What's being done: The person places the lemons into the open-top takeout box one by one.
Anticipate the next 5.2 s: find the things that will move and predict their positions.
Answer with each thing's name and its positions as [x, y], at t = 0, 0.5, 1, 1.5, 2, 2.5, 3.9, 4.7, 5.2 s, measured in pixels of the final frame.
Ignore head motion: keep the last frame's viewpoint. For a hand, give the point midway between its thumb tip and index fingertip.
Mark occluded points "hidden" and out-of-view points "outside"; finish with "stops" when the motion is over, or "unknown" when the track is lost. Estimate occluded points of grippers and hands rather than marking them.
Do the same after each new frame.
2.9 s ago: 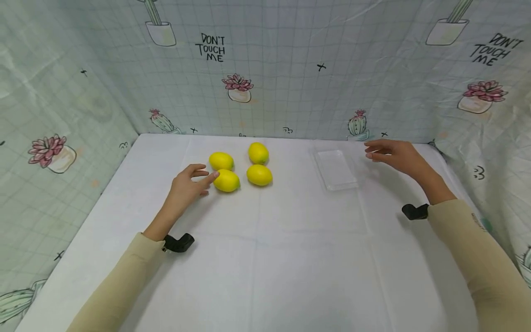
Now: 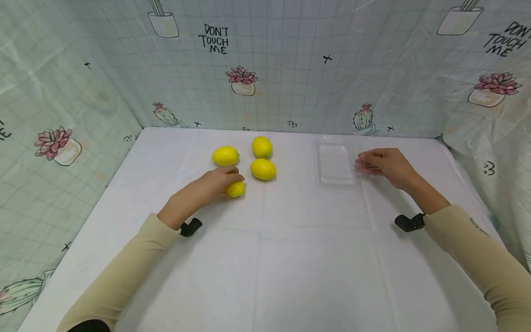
yellow lemon: [235, 188] [229, 183] [231, 176] [243, 170] [252, 164] [266, 158] [300, 155] [326, 131] [336, 132]
left hand: [234, 191] [228, 187] [231, 178] [245, 171] [253, 165] [268, 160] [304, 156] [329, 130] [338, 129]

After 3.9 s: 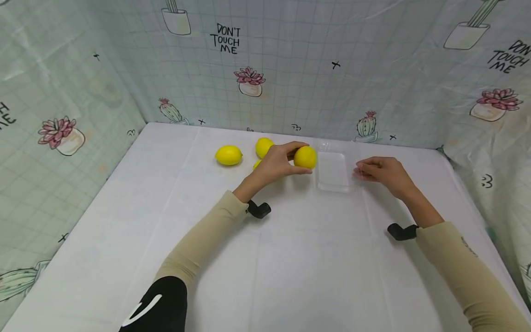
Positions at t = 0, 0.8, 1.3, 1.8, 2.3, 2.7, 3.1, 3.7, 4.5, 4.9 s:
yellow lemon: [305, 158] [332, 135] [341, 137] [343, 148] [343, 148] [342, 150] [339, 157] stops
yellow lemon: [257, 165] [257, 165] [257, 165] [257, 165] [257, 165] [257, 165] [257, 165] [257, 165] [274, 169] [273, 171]
left hand: [309, 159] [334, 134] [343, 134] [342, 146] [341, 146] [340, 143] [334, 126] [289, 125] [267, 169] [269, 172]

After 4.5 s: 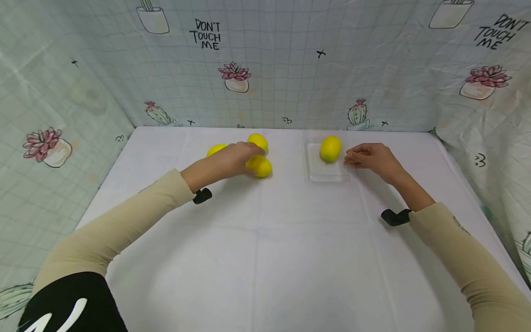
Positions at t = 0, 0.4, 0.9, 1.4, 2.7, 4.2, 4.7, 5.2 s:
yellow lemon: [261, 166] [262, 168] [261, 170] [260, 167] [268, 142] [310, 133] [317, 131] [321, 142]
left hand: [258, 166] [260, 168] [260, 171] [259, 168] [271, 143] [315, 132] [321, 131] [324, 141]

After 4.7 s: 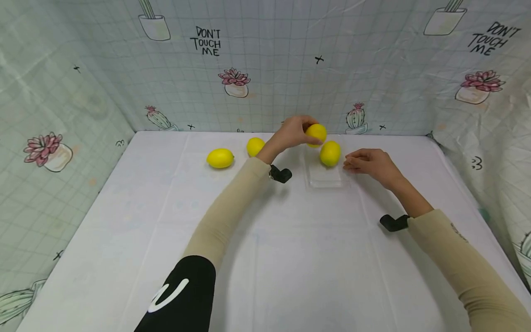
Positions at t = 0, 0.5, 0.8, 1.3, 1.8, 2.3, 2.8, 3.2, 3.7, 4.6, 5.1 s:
yellow lemon: [316, 135] [320, 145] [319, 146] [315, 146] [316, 146] [320, 151] stops
left hand: [320, 134] [323, 144] [322, 144] [318, 143] [317, 144] [316, 145] [298, 139] [251, 140] [222, 152] [216, 152] [215, 156]

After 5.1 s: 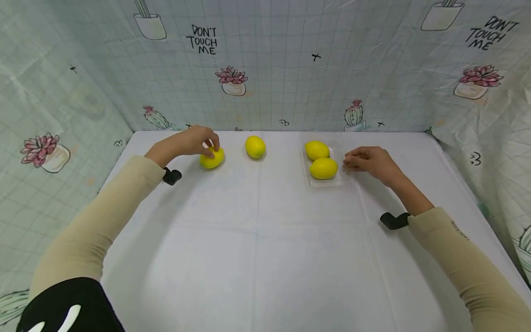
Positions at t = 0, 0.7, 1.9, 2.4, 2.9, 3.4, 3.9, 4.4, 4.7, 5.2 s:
yellow lemon: [212, 158] [213, 158] [214, 157] [216, 152] [222, 145] [231, 148] [235, 146] [241, 145] [248, 144] [263, 143]
left hand: [213, 155] [212, 157] [212, 160] [215, 154] [222, 147] [231, 149] [236, 148] [242, 146] [247, 145] [261, 143]

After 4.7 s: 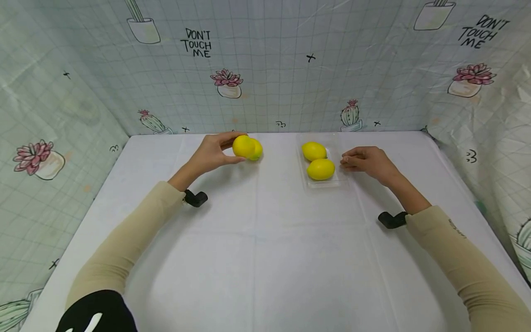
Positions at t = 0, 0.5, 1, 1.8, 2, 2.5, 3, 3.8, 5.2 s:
yellow lemon: [244, 147] [258, 145] [267, 146] [283, 143] [287, 143] [303, 145] [321, 139] [331, 153] [330, 151]
left hand: [243, 147] [257, 145] [267, 147] [283, 143] [288, 143] [303, 145] [321, 140] [332, 153] [337, 148]

